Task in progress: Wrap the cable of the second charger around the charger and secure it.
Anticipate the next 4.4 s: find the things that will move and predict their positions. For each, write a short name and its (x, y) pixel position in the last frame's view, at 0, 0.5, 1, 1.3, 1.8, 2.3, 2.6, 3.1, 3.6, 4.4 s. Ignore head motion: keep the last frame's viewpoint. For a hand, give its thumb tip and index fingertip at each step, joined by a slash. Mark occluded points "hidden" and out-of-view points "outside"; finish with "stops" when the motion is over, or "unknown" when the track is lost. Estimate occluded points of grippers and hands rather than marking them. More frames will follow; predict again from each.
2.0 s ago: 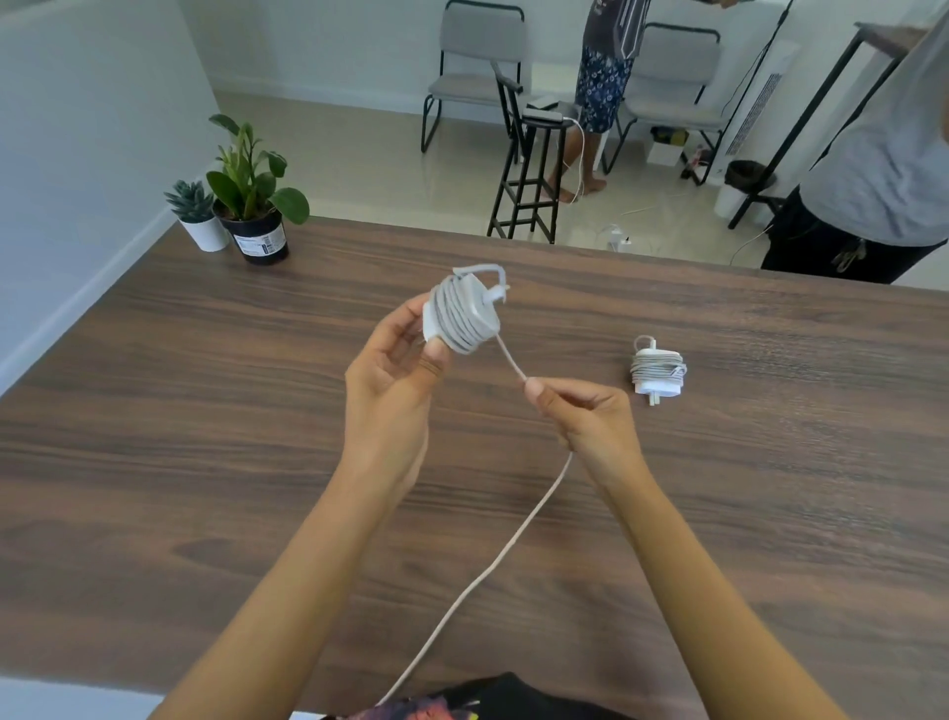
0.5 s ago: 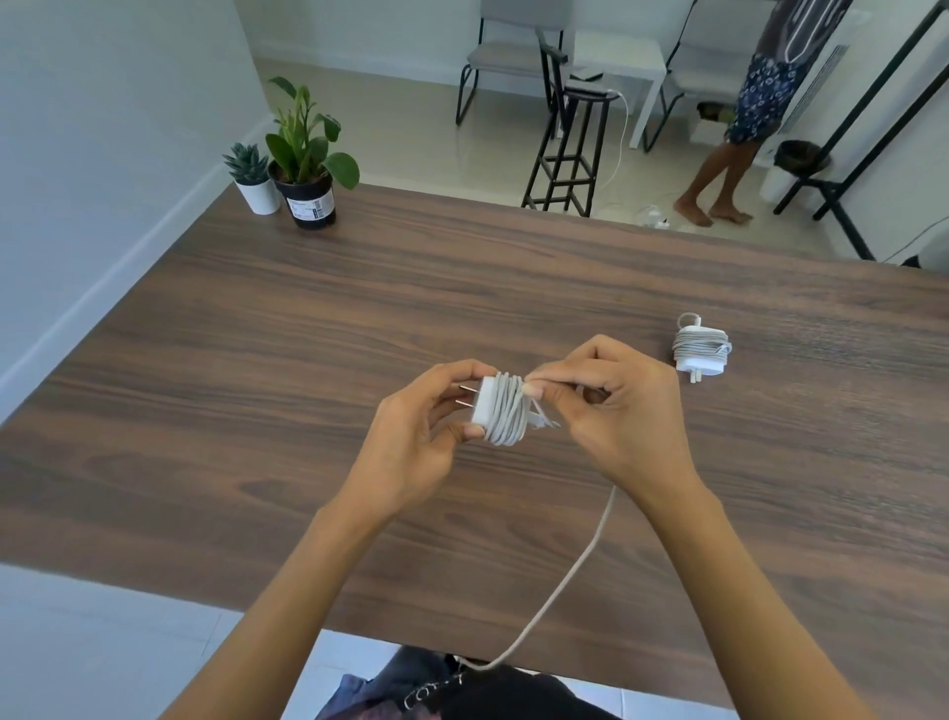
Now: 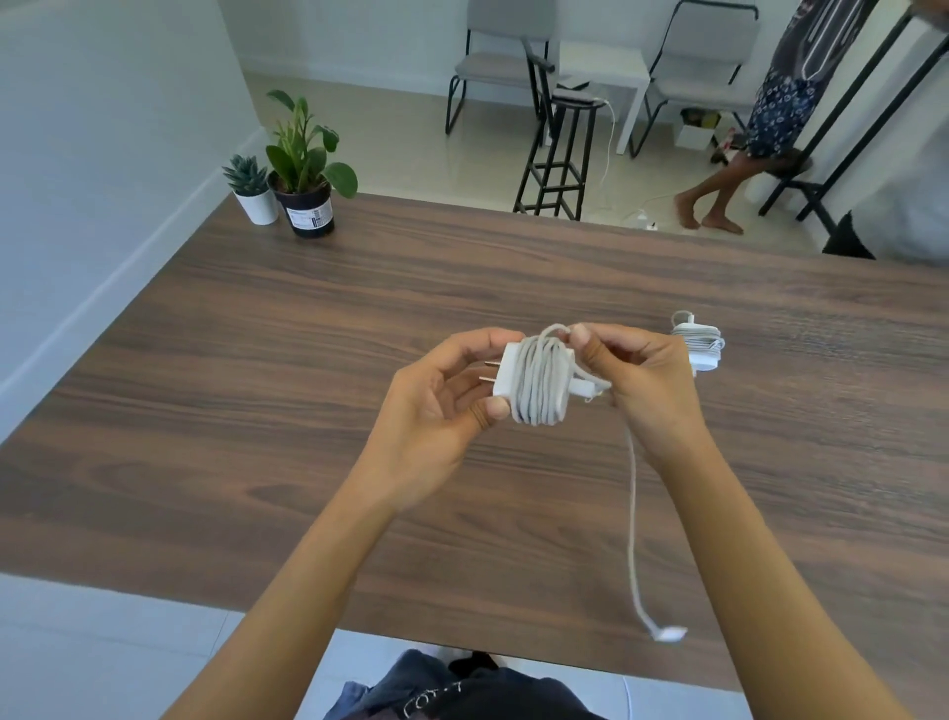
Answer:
white charger with wound cable: (535, 380) (510, 291) (522, 303) (557, 355) (588, 389) (532, 327) (537, 370) (543, 431) (547, 443) (549, 479)
left hand: (518, 396)/(519, 343) (499, 316)/(483, 274) (503, 327)/(493, 284) (528, 384)/(535, 332) (564, 411)/(574, 353) (525, 350)/(511, 311) (518, 396)/(515, 350) (520, 457)/(531, 407) (533, 470)/(534, 420) (523, 451)/(540, 440)
right hand: (571, 332)/(564, 328) (535, 399)/(531, 391) (554, 418)/(544, 415) (593, 339)/(586, 341) (591, 327)/(587, 327) (547, 405)/(544, 401) (556, 423)/(552, 426) (555, 429)/(557, 424) (554, 421)/(553, 408) (555, 450)/(547, 436)

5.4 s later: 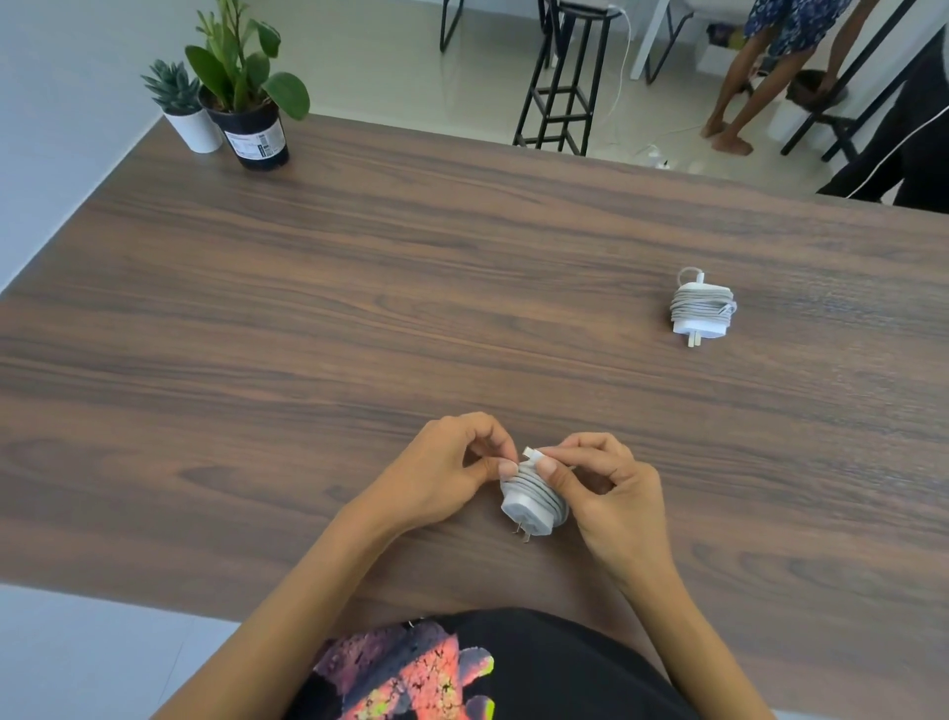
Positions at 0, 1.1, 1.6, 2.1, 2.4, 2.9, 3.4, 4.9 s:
white charger with wound cable: (534, 497) (526, 456) (530, 458) (531, 438) (530, 434) stops
left hand: (514, 464)/(513, 463) (492, 423)/(506, 421) (505, 426)/(513, 425) (507, 409)/(516, 407) (504, 402)/(508, 403) (504, 396)/(514, 388) (496, 400)/(521, 392) (513, 431)/(516, 410)
right hand: (535, 462)/(536, 452) (541, 425)/(536, 418) (543, 428)/(540, 419) (542, 415)/(541, 402) (537, 423)/(540, 399) (541, 410)/(536, 393) stops

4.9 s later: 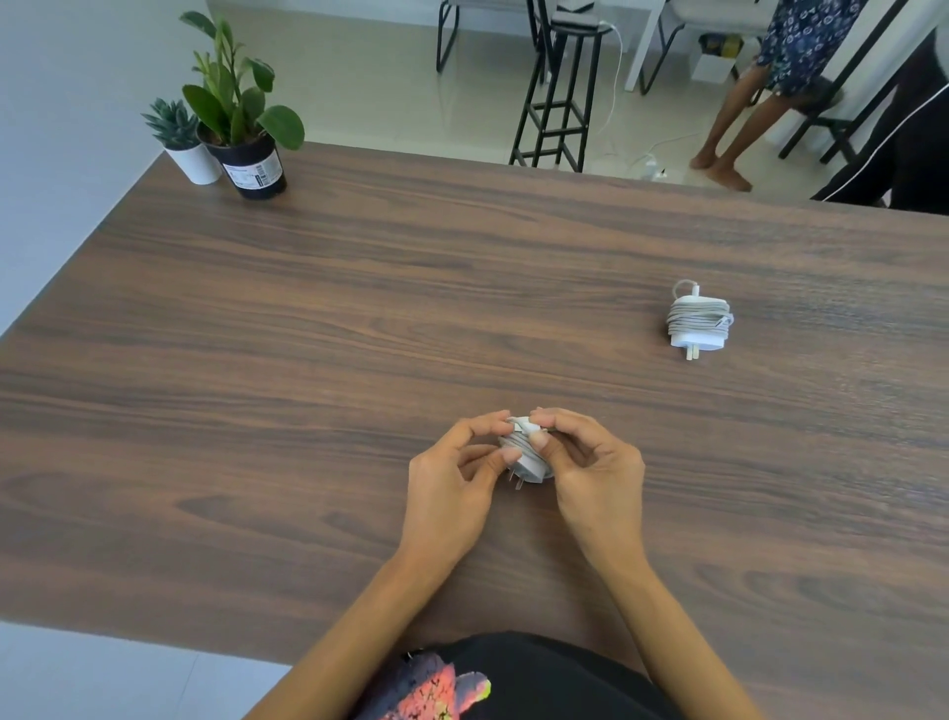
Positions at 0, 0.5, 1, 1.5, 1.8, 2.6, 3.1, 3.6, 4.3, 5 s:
white charger with wound cable: (528, 450) (532, 456) (534, 458) (532, 456) (533, 461) (535, 447) (537, 441) (530, 437) (574, 390) (619, 306)
left hand: (510, 453)/(512, 431) (523, 461)/(520, 423) (525, 461)/(525, 429) (517, 444)/(519, 436) (515, 446)/(520, 436) (509, 434)/(512, 434) (511, 436)/(517, 419) (504, 458)/(505, 381) (546, 417)/(564, 355) (599, 332)/(604, 280)
right hand: (534, 435)/(532, 420) (551, 442)/(542, 428) (549, 445)/(537, 435) (555, 455)/(565, 428) (548, 483)/(566, 443) (532, 486)/(556, 437) (540, 477)/(564, 416) (553, 462)/(558, 401) (587, 421)/(603, 365) (633, 325)/(645, 290)

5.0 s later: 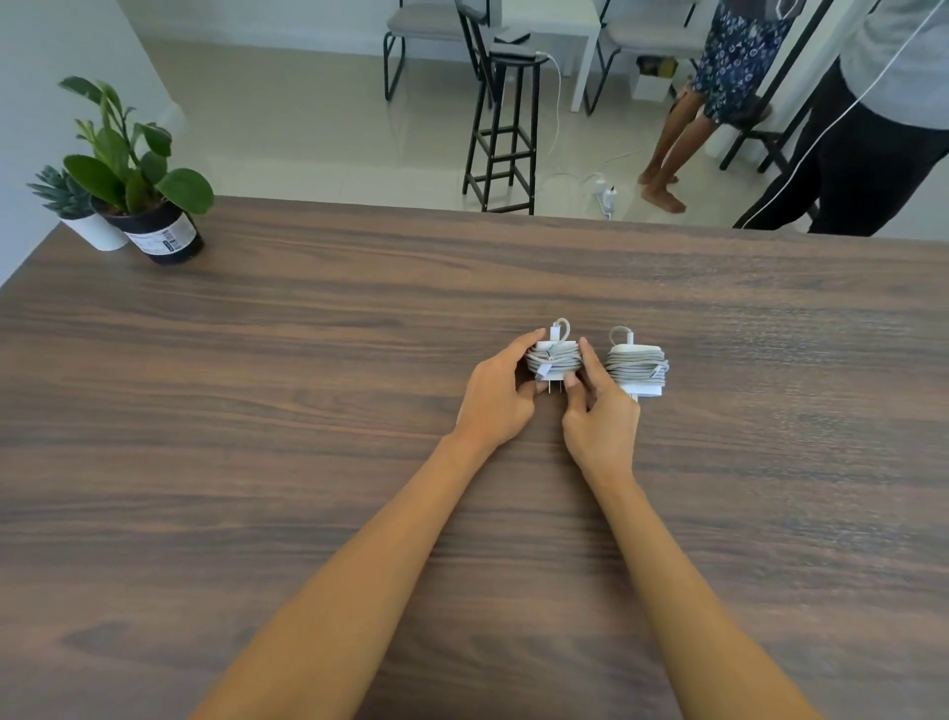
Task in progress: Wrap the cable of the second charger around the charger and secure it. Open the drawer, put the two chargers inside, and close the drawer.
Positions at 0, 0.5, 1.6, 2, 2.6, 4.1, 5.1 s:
dark-fronted white drawer with metal knob: hidden hidden (634, 646) (634, 646) (634, 646) (645, 623) (648, 667)
left hand: (538, 386)/(539, 333) (513, 420)/(488, 361) outside outside outside/(606, 719) (616, 634)/(653, 631) unknown
right hand: (571, 377)/(580, 340) (570, 412)/(597, 366) outside outside outside/(722, 719) (648, 633)/(647, 632) outside

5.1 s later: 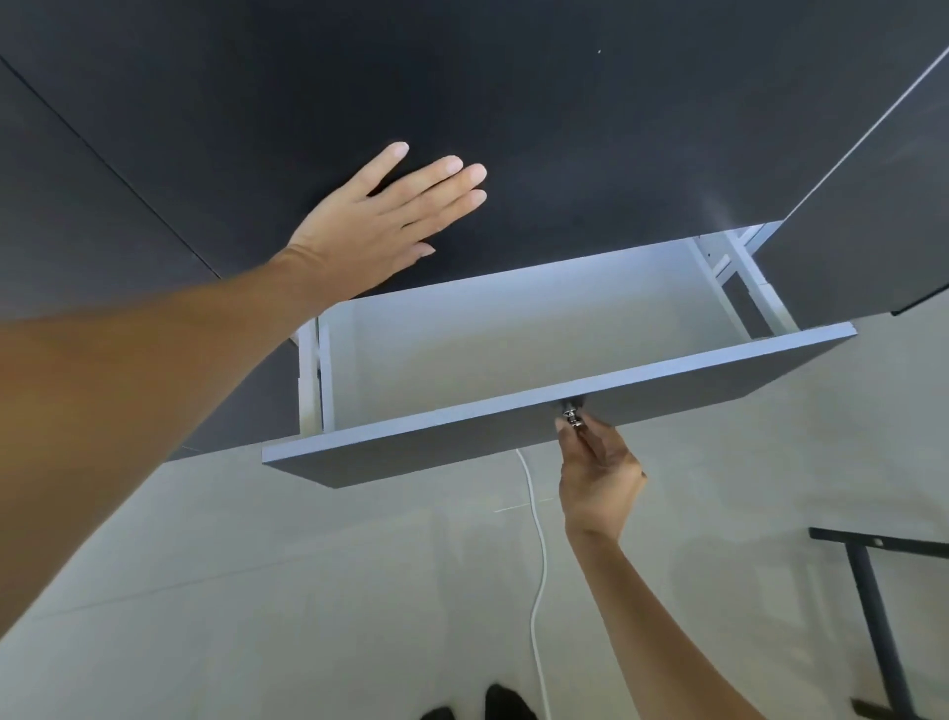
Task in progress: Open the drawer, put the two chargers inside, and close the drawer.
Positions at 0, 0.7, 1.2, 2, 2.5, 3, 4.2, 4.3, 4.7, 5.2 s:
dark-fronted white drawer with metal knob: (552, 364) (565, 404) (568, 409) (549, 394) stops
right hand: (564, 423)/(574, 414) (589, 505)/(600, 490) (591, 515)/(604, 499) unknown

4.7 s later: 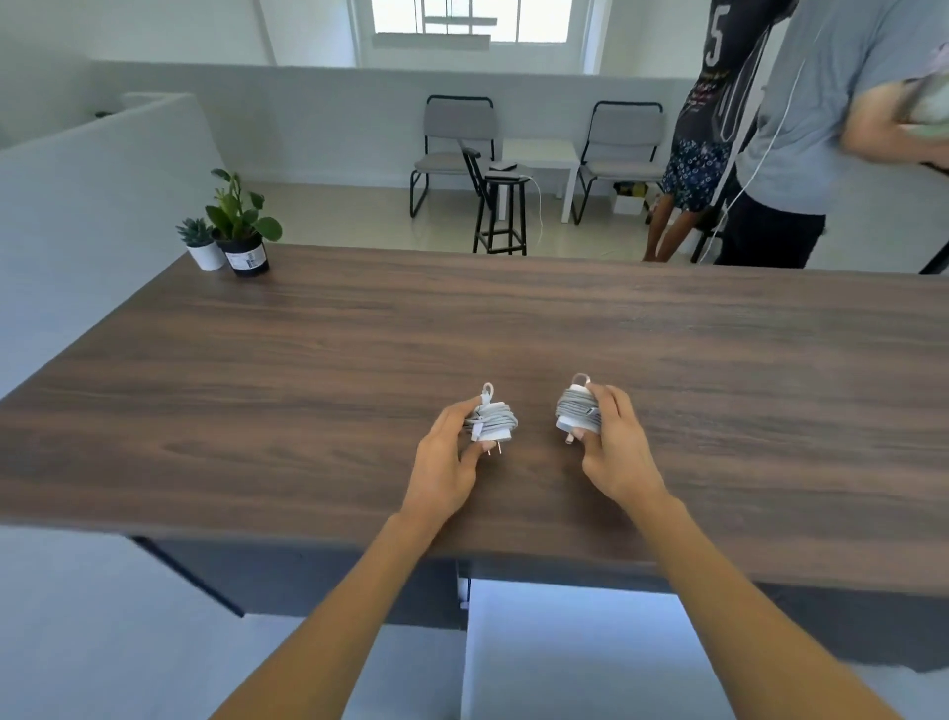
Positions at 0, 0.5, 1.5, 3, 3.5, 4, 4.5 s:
white charger with wound cable: (491, 422) (535, 701) (548, 663) (568, 673) (568, 673) (568, 673) hidden
larger white charger with wound cable: (578, 411) (641, 668) (593, 651) (587, 666) (587, 666) (587, 666) hidden
dark-fronted white drawer with metal knob: (590, 661) (590, 661) (590, 661) (590, 661) (590, 661) (617, 672) (609, 625)
left hand: (481, 443)/(479, 401) (509, 677)/(505, 613) (533, 667)/(542, 625) (514, 666)/(513, 624) outside outside/(545, 688) (545, 655)/(529, 619)
right hand: (583, 434)/(589, 387) (645, 675)/(635, 604) (601, 663)/(589, 624) (584, 670)/(587, 625) outside (633, 712)/(632, 669) (626, 656)/(632, 622)

